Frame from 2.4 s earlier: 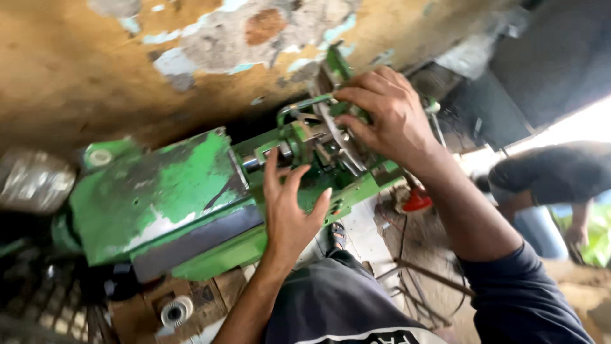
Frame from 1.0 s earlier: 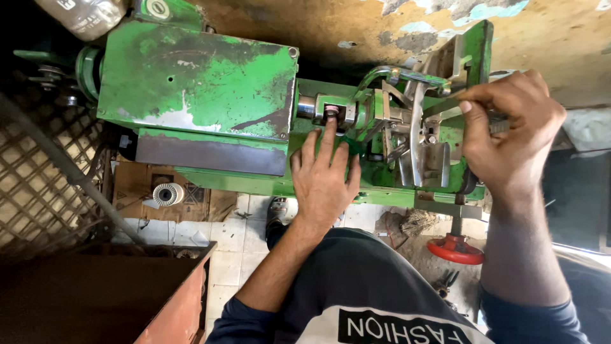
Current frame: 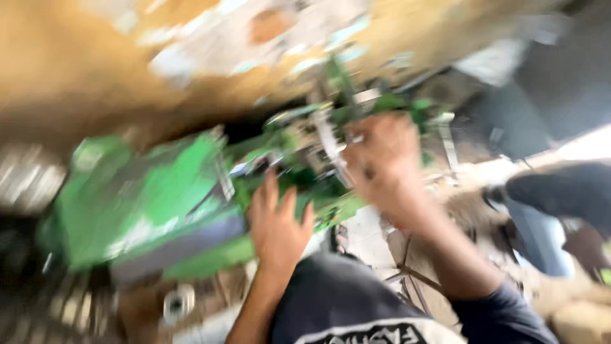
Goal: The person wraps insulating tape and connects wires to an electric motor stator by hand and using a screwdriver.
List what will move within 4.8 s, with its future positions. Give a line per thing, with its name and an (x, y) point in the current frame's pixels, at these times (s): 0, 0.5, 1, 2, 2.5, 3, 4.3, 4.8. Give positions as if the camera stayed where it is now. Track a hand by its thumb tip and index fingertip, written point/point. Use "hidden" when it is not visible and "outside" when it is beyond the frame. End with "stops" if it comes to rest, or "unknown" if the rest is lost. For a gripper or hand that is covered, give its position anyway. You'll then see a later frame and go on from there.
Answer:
right hand: (348, 169)/(348, 158) (475, 303)/(486, 303) outside outside outside outside outside outside

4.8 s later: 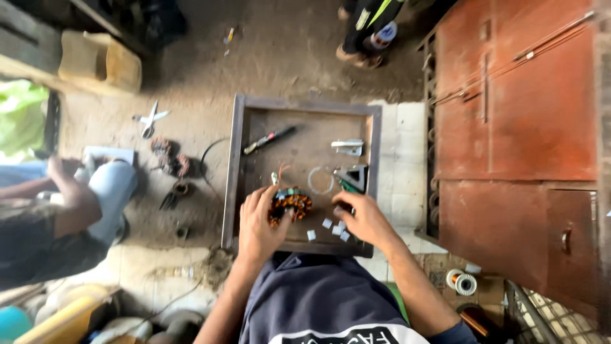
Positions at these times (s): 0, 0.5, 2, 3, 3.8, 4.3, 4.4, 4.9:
copper-wound motor stator with shaft: (289, 204) (286, 200) (273, 177) (266, 172) (261, 167) (262, 176) (268, 186) (259, 201)
small white insulation paper piece: hidden (311, 208) (295, 189) (287, 187) hidden hidden hidden hidden
left hand: (289, 214)/(275, 186) (286, 204)/(275, 187) (279, 201)/(282, 188) (283, 199)/(281, 188) (283, 190)/(277, 191) (276, 199)/(268, 176) (279, 202)/(272, 177) (271, 206)/(253, 186)
right hand: (336, 215)/(335, 206) (315, 211)/(313, 205) (301, 190)/(298, 186) (296, 188)/(286, 184) (291, 191)/(295, 180) (316, 211)/(316, 201) (314, 223)/(315, 212) (327, 227)/(321, 218)

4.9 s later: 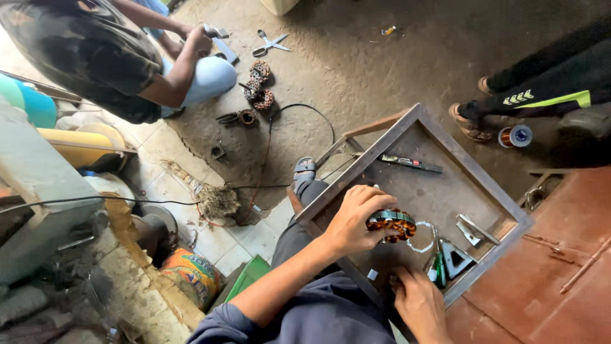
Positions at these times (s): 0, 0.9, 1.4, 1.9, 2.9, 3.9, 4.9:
copper-wound motor stator with shaft: (391, 225) (403, 219) (397, 212) (399, 214) (406, 212) stops
small white insulation paper piece: hidden (414, 247) (406, 223) (409, 223) (414, 222) (417, 214) (414, 216)
left hand: (388, 233)/(394, 205) (393, 226)/(397, 218) (389, 220)/(403, 214) (391, 219)/(407, 212) (400, 224)/(408, 216) (409, 217)/(405, 217) (406, 214)/(403, 207)
right hand: (399, 282)/(398, 269) (416, 251)/(417, 243) (411, 230)/(416, 217) (410, 234)/(414, 220) (419, 225)/(423, 222) (423, 216)/(421, 213) (413, 223)/(419, 213)

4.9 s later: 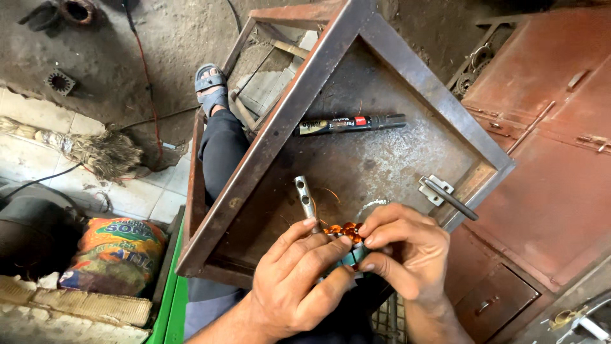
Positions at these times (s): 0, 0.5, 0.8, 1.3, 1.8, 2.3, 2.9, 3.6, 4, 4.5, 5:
copper-wound motor stator with shaft: (346, 245) (358, 267) (350, 284) (356, 314) (363, 274) (359, 256) (357, 258) (359, 246) (360, 239) (354, 234) (351, 230)
small white insulation paper piece: hidden hidden hidden hidden (355, 278) (359, 277) (379, 262) (376, 261) (375, 257) stops
left hand: (348, 272)/(342, 269) (335, 268)/(357, 258) (352, 286)/(366, 269) (341, 309)/(351, 322) (342, 283)/(356, 292) (341, 276)/(358, 273) (354, 269)/(360, 274) (356, 263)/(361, 264) (362, 265)/(364, 260) (362, 255)/(362, 261) (361, 250)/(358, 261)
right hand: (359, 262)/(367, 239) (391, 269)/(395, 247) (364, 298)/(357, 286) (377, 306)/(366, 291) (363, 278)/(366, 259) (372, 275)/(374, 265) (377, 262)/(390, 267) (380, 262)/(387, 263) (382, 255)/(387, 261) (386, 269)/(386, 256) (375, 262)/(378, 254)

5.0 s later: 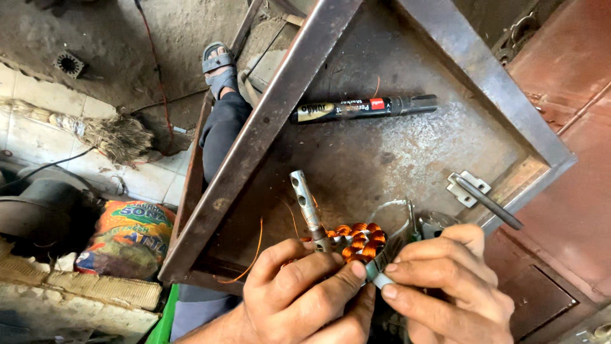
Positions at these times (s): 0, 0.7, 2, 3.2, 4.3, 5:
copper-wound motor stator with shaft: (355, 250) (346, 248) outside outside (358, 326) (377, 297)
small white insulation paper piece: hidden hidden hidden hidden (344, 292) (382, 324)
left hand: (367, 277)/(362, 294) (368, 276)/(360, 268) outside outside (336, 333)/outside (367, 311)/(369, 321)
right hand: (385, 291)/(389, 284) (375, 281)/(395, 260) (368, 339)/(375, 325) outside/(371, 327) (355, 303)/(363, 297) (386, 325)/(398, 327)

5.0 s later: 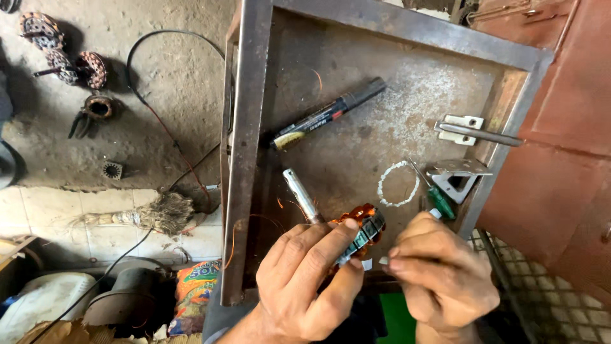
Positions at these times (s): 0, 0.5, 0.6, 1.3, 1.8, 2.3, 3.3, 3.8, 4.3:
copper-wound motor stator with shaft: (358, 234) (355, 230) (360, 237) (355, 215) (346, 213) (344, 213) (345, 221) (347, 244) (337, 243)
small white insulation paper piece: (384, 260) (418, 216) (445, 254) (383, 240) (373, 235) (373, 235) hidden hidden hidden
small white insulation paper piece: hidden hidden hidden hidden hidden hidden hidden (365, 261) (400, 267)
left hand: (359, 250)/(352, 253) (364, 251)/(354, 257) (362, 254)/(354, 260) (363, 238)/(360, 240) (361, 232)/(362, 236) (364, 230)/(358, 234) (348, 240)/(339, 247) (355, 247)/(339, 230) (335, 257)/(329, 267)
right hand: (391, 262)/(395, 257) (439, 244)/(430, 222) (442, 241)/(447, 231) (398, 238)/(397, 238) (388, 261)/(386, 238) (373, 248)/(384, 237) (362, 244)/(374, 229) (380, 271)/(370, 259) (398, 280)/(403, 263)

